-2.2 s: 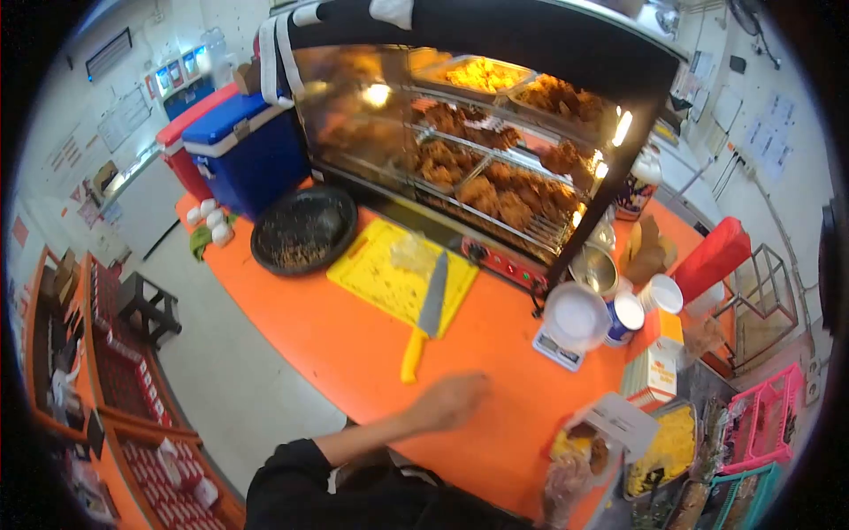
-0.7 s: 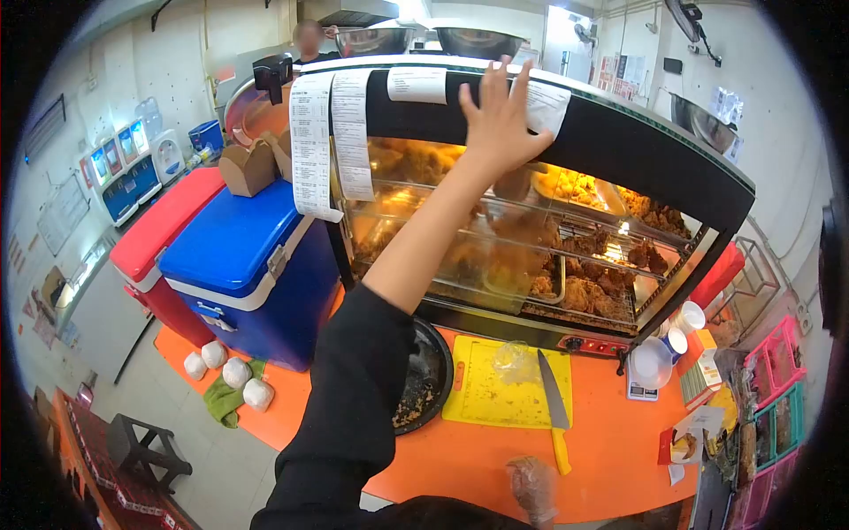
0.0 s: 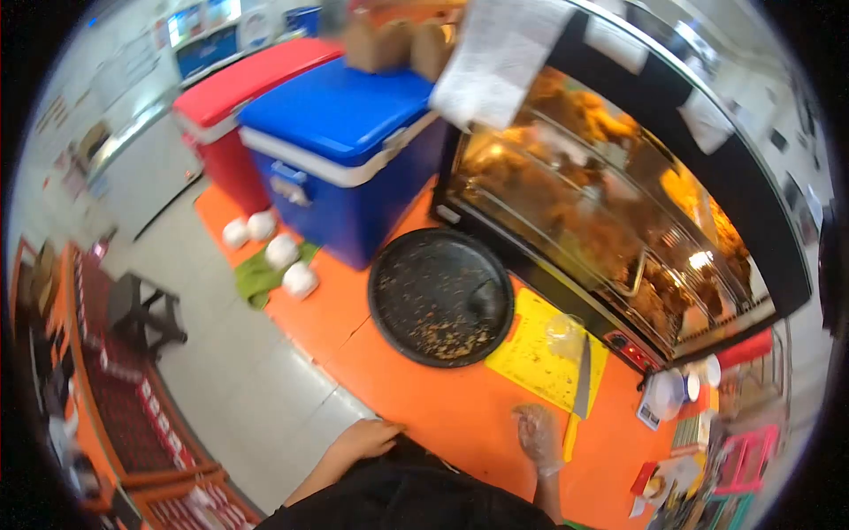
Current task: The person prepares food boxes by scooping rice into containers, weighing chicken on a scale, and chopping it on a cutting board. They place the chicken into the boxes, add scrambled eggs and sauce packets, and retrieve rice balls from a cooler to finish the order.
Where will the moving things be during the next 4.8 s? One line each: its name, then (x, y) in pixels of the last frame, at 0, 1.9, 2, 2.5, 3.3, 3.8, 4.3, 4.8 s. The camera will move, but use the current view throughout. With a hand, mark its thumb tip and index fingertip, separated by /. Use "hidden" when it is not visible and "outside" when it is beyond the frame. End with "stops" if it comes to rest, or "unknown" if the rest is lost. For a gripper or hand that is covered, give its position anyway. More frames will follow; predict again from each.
brown paper box of rice: (378, 45) (219, 188) (254, 281) (583, 454) (604, 449) stops
brown paper box of rice: hidden (351, 176) (412, 285) (625, 461) (624, 469) stops
brown paper box of rice: hidden (345, 346) (428, 444) (600, 509) stops
white digital kitchen scale: (653, 408) (653, 408) (653, 408) (653, 408) (653, 408) (641, 431) stops
left hand: (394, 443)/(402, 432) (153, 218)/(155, 207) (180, 312)/(178, 298) (566, 471)/(573, 470) (653, 409)/(646, 404) (655, 419)/(645, 409) (653, 417)/(641, 401) (647, 408)/(635, 388)
right hand: (521, 421)/(518, 414) (344, 263)/(339, 245) (428, 382)/(421, 368) (614, 495)/(615, 490) (670, 407)/(669, 409) (670, 424)/(660, 429) (646, 442)/(653, 440) (647, 439)/(650, 447)

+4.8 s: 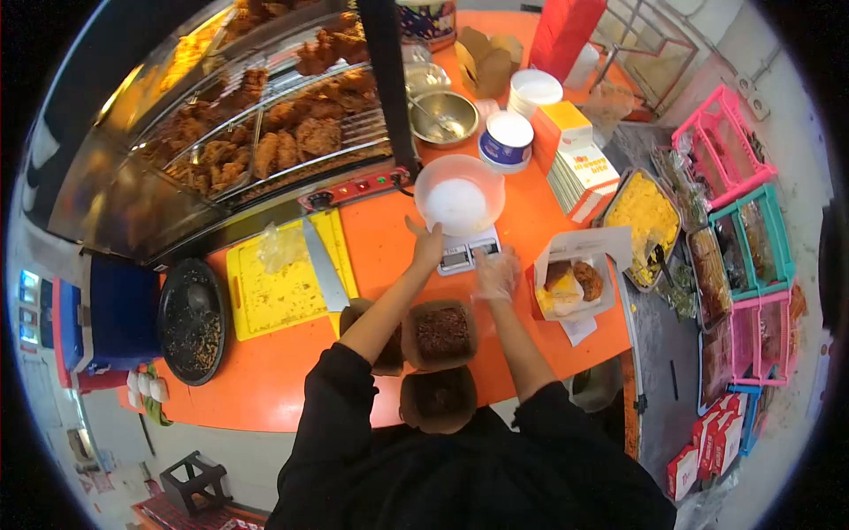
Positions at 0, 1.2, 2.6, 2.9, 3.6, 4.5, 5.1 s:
small fried chicken pieces: hidden hidden (190, 92) (417, 160) (450, 204) stops
right hand: (480, 254)/(504, 254) (172, 141)/(172, 137) (184, 113)/(171, 110) (401, 178)/(401, 168) (457, 187)/(469, 181) (381, 161)/(367, 149) (128, 101)/(134, 92)

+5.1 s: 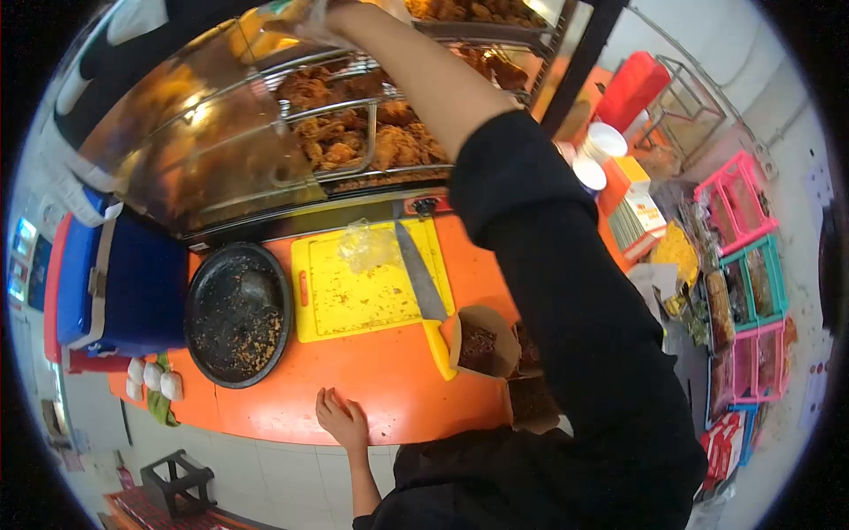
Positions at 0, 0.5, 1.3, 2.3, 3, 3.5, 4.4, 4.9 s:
translucent plastic bowl: (552, 223) (552, 223) (380, 268) (485, 339) (562, 233) stops
small fried chicken pieces: (538, 231) (538, 231) (373, 289) (470, 356) (471, 348) (464, 359) (478, 348) (362, 292)
left hand: (349, 402)/(334, 389) (348, 400)/(331, 389) (346, 402)/(330, 391) (458, 362)/(456, 365) (462, 360)/(452, 338) (454, 365)/(451, 348) (457, 368)/(449, 346) (428, 379)/(420, 361)
right hand: (282, 19)/(285, 15) (573, 240)/(578, 242) (421, 273)/(412, 254) (504, 372)/(510, 340) (578, 255)/(582, 266) (476, 354)/(465, 336) (489, 357)/(476, 345) (368, 295)/(368, 286)

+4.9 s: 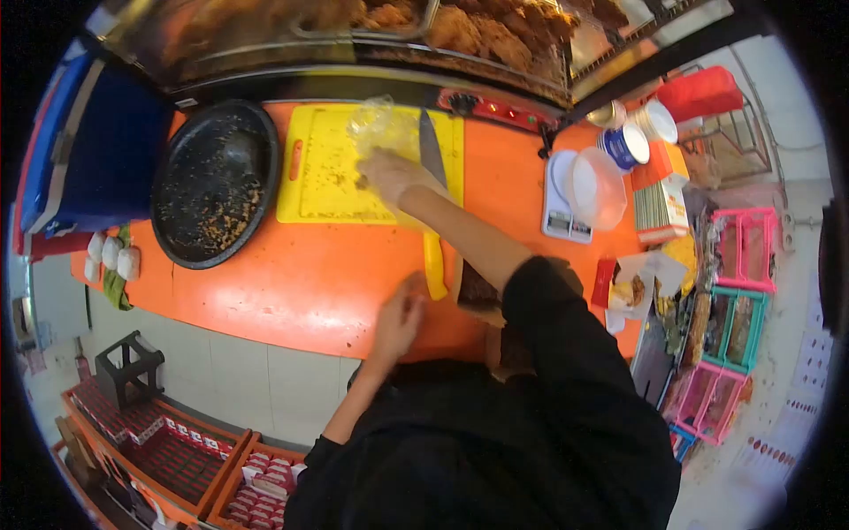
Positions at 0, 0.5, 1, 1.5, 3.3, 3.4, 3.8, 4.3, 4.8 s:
brown paper box of rice: (478, 285) (494, 278) (477, 270) (497, 281) stops
brown paper box of rice: (562, 278) (562, 278) (540, 286) (551, 286) stops
translucent plastic bowl: (596, 188) (596, 188) (596, 188) (596, 188) (596, 188) (596, 188) (591, 187) (582, 173) (573, 169)
left hand: (420, 296)/(416, 273) (468, 283)/(457, 266) (446, 282)/(441, 278) (472, 291)/(461, 283) unknown
right hand: (371, 182)/(373, 172) (554, 259)/(559, 257) (562, 301)/(565, 299) (585, 305)/(577, 309) unknown

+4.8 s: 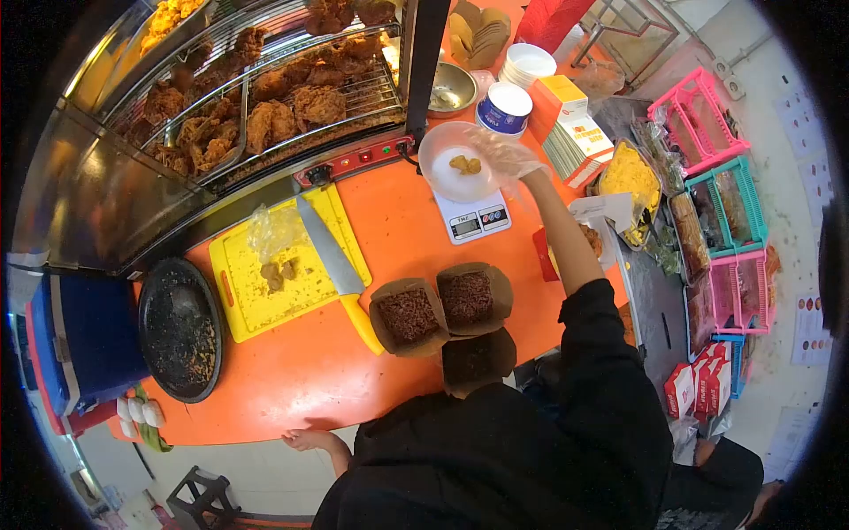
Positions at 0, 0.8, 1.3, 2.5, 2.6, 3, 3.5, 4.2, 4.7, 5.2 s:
translucent plastic bowl: (463, 162) (463, 162) (463, 162) (463, 162) (463, 162) (463, 162) (463, 162) (463, 162) (466, 161) (248, 234)
small fried chicken pieces: (464, 164) (464, 164) (464, 164) (464, 164) (464, 164) (464, 164) (464, 164) (464, 164) (470, 172) (252, 258)
right hand: (477, 158)/(462, 139) (341, 52)/(311, 29) outside (142, 13)/(149, 3) (144, 12)/(151, 3) (161, 97)/(167, 85) (496, 169)/(491, 160) (510, 177)/(513, 166) (498, 197)/(505, 192) (270, 241)/(268, 225)

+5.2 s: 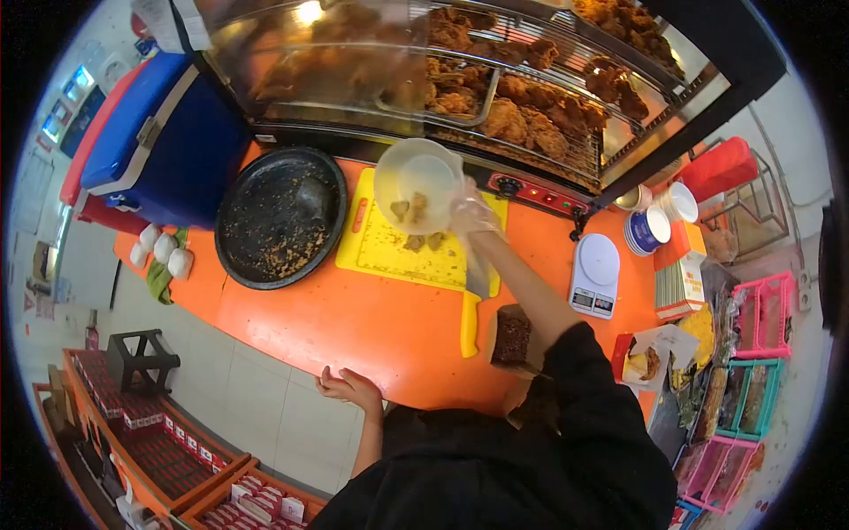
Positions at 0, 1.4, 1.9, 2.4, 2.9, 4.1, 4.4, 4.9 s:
translucent plastic bowl: (419, 187) (605, 254) stops
small fried chicken pieces: (410, 208) (383, 205) stops
small fried chicken pieces: hidden hidden outside (580, 35) (605, 255) (592, 258) stops
right hand: (453, 208)/(457, 194) (576, 17)/outside outside (597, 57)/(587, 38) (610, 258)/(606, 248) (632, 250)/(634, 252) (634, 122)/(623, 97) outside

